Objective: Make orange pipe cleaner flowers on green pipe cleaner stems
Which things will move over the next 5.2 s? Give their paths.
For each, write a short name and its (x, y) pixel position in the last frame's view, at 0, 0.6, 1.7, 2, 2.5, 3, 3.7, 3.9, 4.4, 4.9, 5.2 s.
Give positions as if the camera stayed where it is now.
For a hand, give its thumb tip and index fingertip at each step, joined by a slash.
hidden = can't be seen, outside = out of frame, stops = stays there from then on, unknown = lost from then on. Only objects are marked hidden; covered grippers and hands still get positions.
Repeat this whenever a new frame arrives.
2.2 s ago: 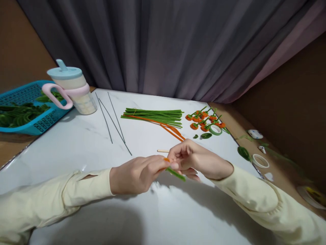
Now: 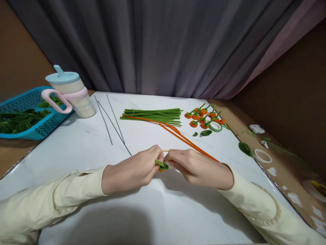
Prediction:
orange pipe cleaner flower with green stem: (162, 166) (163, 158) (164, 165) (162, 162) (161, 157) (162, 155) (161, 156) (162, 157) (163, 161) (161, 157) (161, 161)
left hand: (158, 163)/(159, 166) (157, 156)/(159, 162) (167, 160)/(167, 162) (166, 157)/(164, 161) (165, 152)/(164, 156) (165, 152)/(166, 154) (163, 159)/(165, 154) (164, 157)/(164, 154) (165, 165)/(165, 158) (163, 161)/(164, 155) (161, 164)/(165, 159)
right hand: (173, 164)/(166, 169) (165, 154)/(167, 162) (175, 171)/(168, 167) (174, 162)/(166, 160) (167, 161)/(165, 163) (170, 158)/(167, 159) (172, 163)/(166, 158) (173, 165)/(168, 161) (174, 166)/(167, 163) (172, 163)/(167, 159) (174, 164)/(166, 165)

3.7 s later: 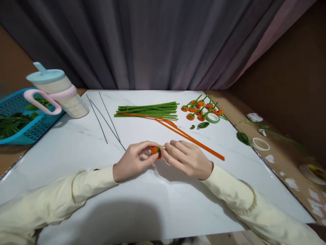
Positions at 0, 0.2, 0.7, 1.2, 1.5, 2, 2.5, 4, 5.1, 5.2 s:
orange pipe cleaner flower with green stem: (157, 152) (158, 152) (159, 156) (157, 152) (157, 156) (160, 158) (161, 160) (160, 164) (160, 164) (159, 161)
left hand: (159, 155)/(161, 149) (160, 153)/(160, 150) (161, 160)/(162, 153) (158, 157)/(160, 151) (158, 160)/(161, 154) (156, 164)/(162, 156) (156, 168)/(162, 161) (162, 158)/(163, 163) (160, 166)/(167, 164) (160, 163)/(164, 163)
right hand: (168, 158)/(162, 154) (169, 160)/(164, 157) (170, 160)/(164, 158) (167, 158)/(163, 155) (170, 158)/(162, 160) (168, 156)/(169, 172) (163, 166)/(162, 171) (173, 164)/(164, 166) (168, 168)/(168, 176) (170, 166)/(166, 169)

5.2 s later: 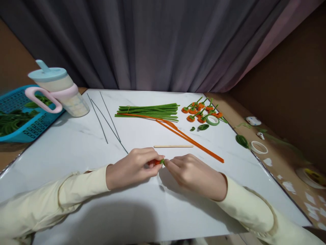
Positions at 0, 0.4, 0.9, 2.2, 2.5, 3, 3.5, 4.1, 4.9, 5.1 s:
orange pipe cleaner flower with green stem: (160, 162) (162, 165) (162, 172) (166, 194) (168, 200) (166, 181) (157, 154) (155, 165) (157, 155) (157, 154)
left hand: (161, 164)/(164, 164) (157, 167)/(166, 157) (167, 167)/(165, 170) (160, 197)/(163, 203) (160, 216)/(166, 218) (159, 187)/(165, 197) (160, 149)/(158, 151) (160, 161)/(159, 162) (161, 153)/(161, 155) (159, 151)/(159, 154)
right hand: (171, 167)/(167, 170) (166, 167)/(168, 176) (164, 173)/(173, 183) (175, 190)/(177, 204) (181, 211)/(180, 215) (176, 185)/(184, 196) (168, 158)/(162, 151) (160, 163)/(164, 169) (164, 155)/(165, 157) (163, 154)/(168, 158)

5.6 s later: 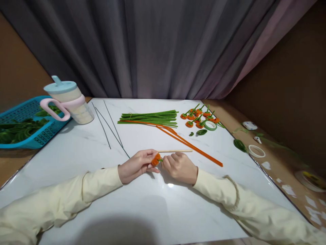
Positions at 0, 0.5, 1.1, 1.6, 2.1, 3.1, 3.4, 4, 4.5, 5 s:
left hand: (161, 157)/(158, 159) (161, 157)/(159, 161) (161, 158)/(159, 161) (160, 153)/(163, 152) (158, 151)/(158, 151) (158, 161)/(158, 160) (159, 162)/(158, 155) (158, 156)/(160, 152) (154, 164)/(161, 157) (153, 168)/(161, 163)
right hand: (163, 161)/(168, 167) (162, 164)/(169, 169) (167, 173)/(164, 175) (160, 155)/(160, 167) (161, 156)/(161, 156) (164, 158)/(165, 158) (164, 159)/(164, 153) (165, 159)/(162, 156) (165, 166)/(160, 158) (164, 165)/(157, 161)

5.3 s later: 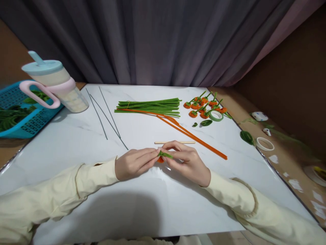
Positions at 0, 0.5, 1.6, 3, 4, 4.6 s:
orange pipe cleaner flower with green stem: (161, 157) (160, 148) (164, 151) (164, 155) (168, 165) (168, 163)
left hand: (154, 160)/(163, 154) (159, 156)/(163, 146) (161, 149)/(163, 144) (165, 158)/(166, 164) (166, 163)/(162, 172) (166, 161)/(163, 168)
right hand: (166, 157)/(157, 155) (166, 155)/(164, 140) (164, 158)/(160, 137) (156, 158)/(152, 145) (157, 165)/(150, 142) (157, 163)/(150, 142)

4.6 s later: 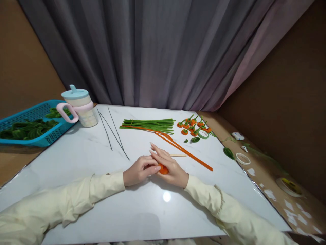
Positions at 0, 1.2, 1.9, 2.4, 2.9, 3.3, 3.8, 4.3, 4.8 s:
orange pipe cleaner flower with green stem: (163, 169) (161, 163) (163, 158) (162, 162) (158, 156) (158, 159) (158, 158) (158, 157) (160, 161)
left hand: (161, 167)/(159, 174) (159, 161)/(157, 168) (158, 160)/(163, 152) (158, 162)/(164, 158) (157, 154)/(160, 151) (157, 156)/(160, 155) (159, 162)/(161, 158) (157, 159)/(157, 156) (155, 163)/(162, 157)
right hand: (154, 170)/(149, 151) (157, 168)/(152, 156) (165, 151)/(158, 161) (161, 158)/(156, 165) (165, 155)/(158, 159) (160, 162)/(161, 159) (160, 162)/(162, 160) (166, 157)/(167, 158) (163, 160)/(164, 163)

